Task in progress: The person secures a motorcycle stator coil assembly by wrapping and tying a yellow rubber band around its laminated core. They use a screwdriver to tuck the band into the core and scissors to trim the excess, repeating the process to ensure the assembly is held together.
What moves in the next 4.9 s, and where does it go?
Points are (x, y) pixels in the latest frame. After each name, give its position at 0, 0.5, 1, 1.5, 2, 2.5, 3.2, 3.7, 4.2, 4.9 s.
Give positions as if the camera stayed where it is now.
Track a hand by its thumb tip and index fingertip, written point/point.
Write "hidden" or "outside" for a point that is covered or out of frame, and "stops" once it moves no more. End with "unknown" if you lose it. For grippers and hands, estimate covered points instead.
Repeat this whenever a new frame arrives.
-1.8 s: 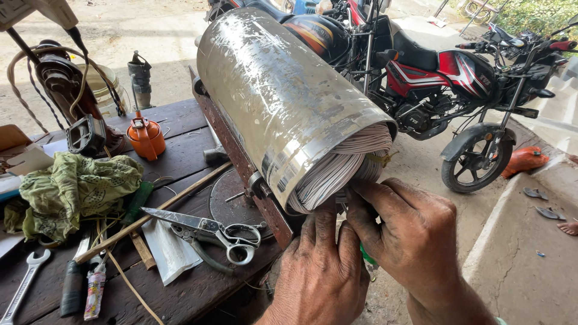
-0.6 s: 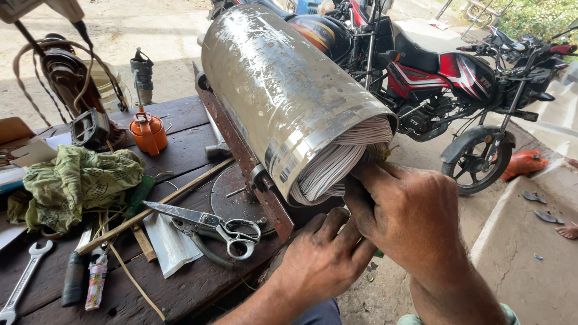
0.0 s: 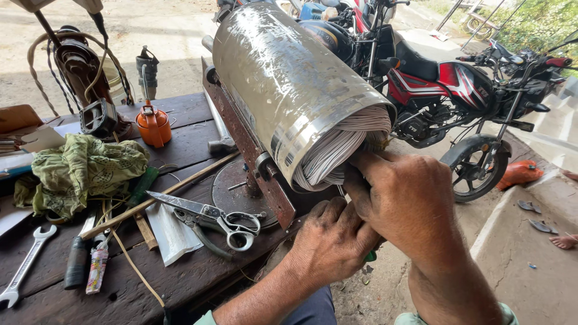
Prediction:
green-handled screwdriver: (368, 253) (371, 249) (374, 239) (372, 242) (372, 245) (363, 247) (342, 252) (289, 212) (256, 262) (207, 287)
long yellow tying band: hidden hidden hidden hidden hidden hidden (361, 180) (337, 246) (347, 194) (345, 193)
left hand: (379, 242)/(373, 220) (394, 246)/(388, 220) (378, 236)/(377, 212) (368, 238)/(372, 223) (365, 236)/(367, 222) (364, 234)/(367, 224) (377, 247)/(345, 265) (322, 207)/(297, 237) (276, 258)/(264, 284) (232, 287)/(207, 293)
right hand: (344, 178)/(360, 170) (355, 177)/(366, 172) (355, 180)/(364, 178) (357, 182)/(353, 174) (350, 179)/(361, 165) (347, 181)/(363, 177) (337, 183)/(346, 162) (329, 192)/(331, 170) (330, 193)/(328, 163) (358, 210)/(360, 187)

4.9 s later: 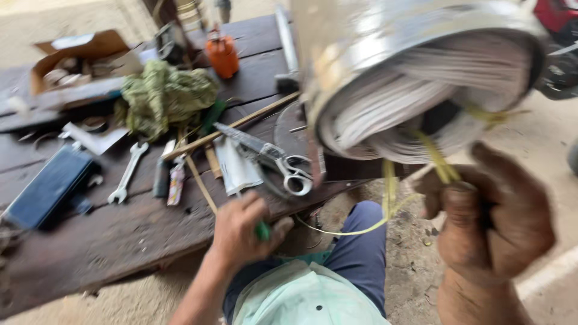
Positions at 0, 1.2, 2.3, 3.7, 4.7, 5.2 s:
green-handled screwdriver: (259, 226) (216, 158) stops
long yellow tying band: (439, 164) (441, 174) (395, 176) (379, 195) (367, 166) (377, 182)
left hand: (284, 229)/(260, 229) (369, 226)/(384, 199) (366, 196)/(361, 174) (333, 219)/(348, 226) (371, 200)/(376, 184) (433, 315)/(399, 305)
right hand: (453, 191)/(466, 158) (446, 222)/(439, 206) (381, 207)/(379, 190) (370, 267)/(371, 263) (329, 278)/(341, 267) (457, 204)/(411, 225)

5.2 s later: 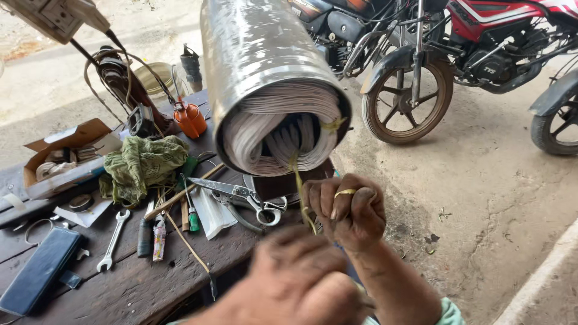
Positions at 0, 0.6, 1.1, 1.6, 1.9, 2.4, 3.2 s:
long yellow tying band: (301, 192) (314, 256) (311, 181) (289, 206) (290, 206) (294, 201) (296, 204)
left hand: (361, 290)/(331, 287) (310, 136)/(276, 166) (317, 105)/(289, 133) outside/(297, 310) (310, 319)/(295, 303) (320, 291)/(307, 288) (292, 220)/(300, 184)
right hand: (368, 196)/(343, 223) (296, 281)/(305, 272) (342, 268)/(329, 264) (332, 218)/(345, 200) (307, 230)/(307, 195) (294, 238)/(291, 221) (307, 212)/(300, 237)

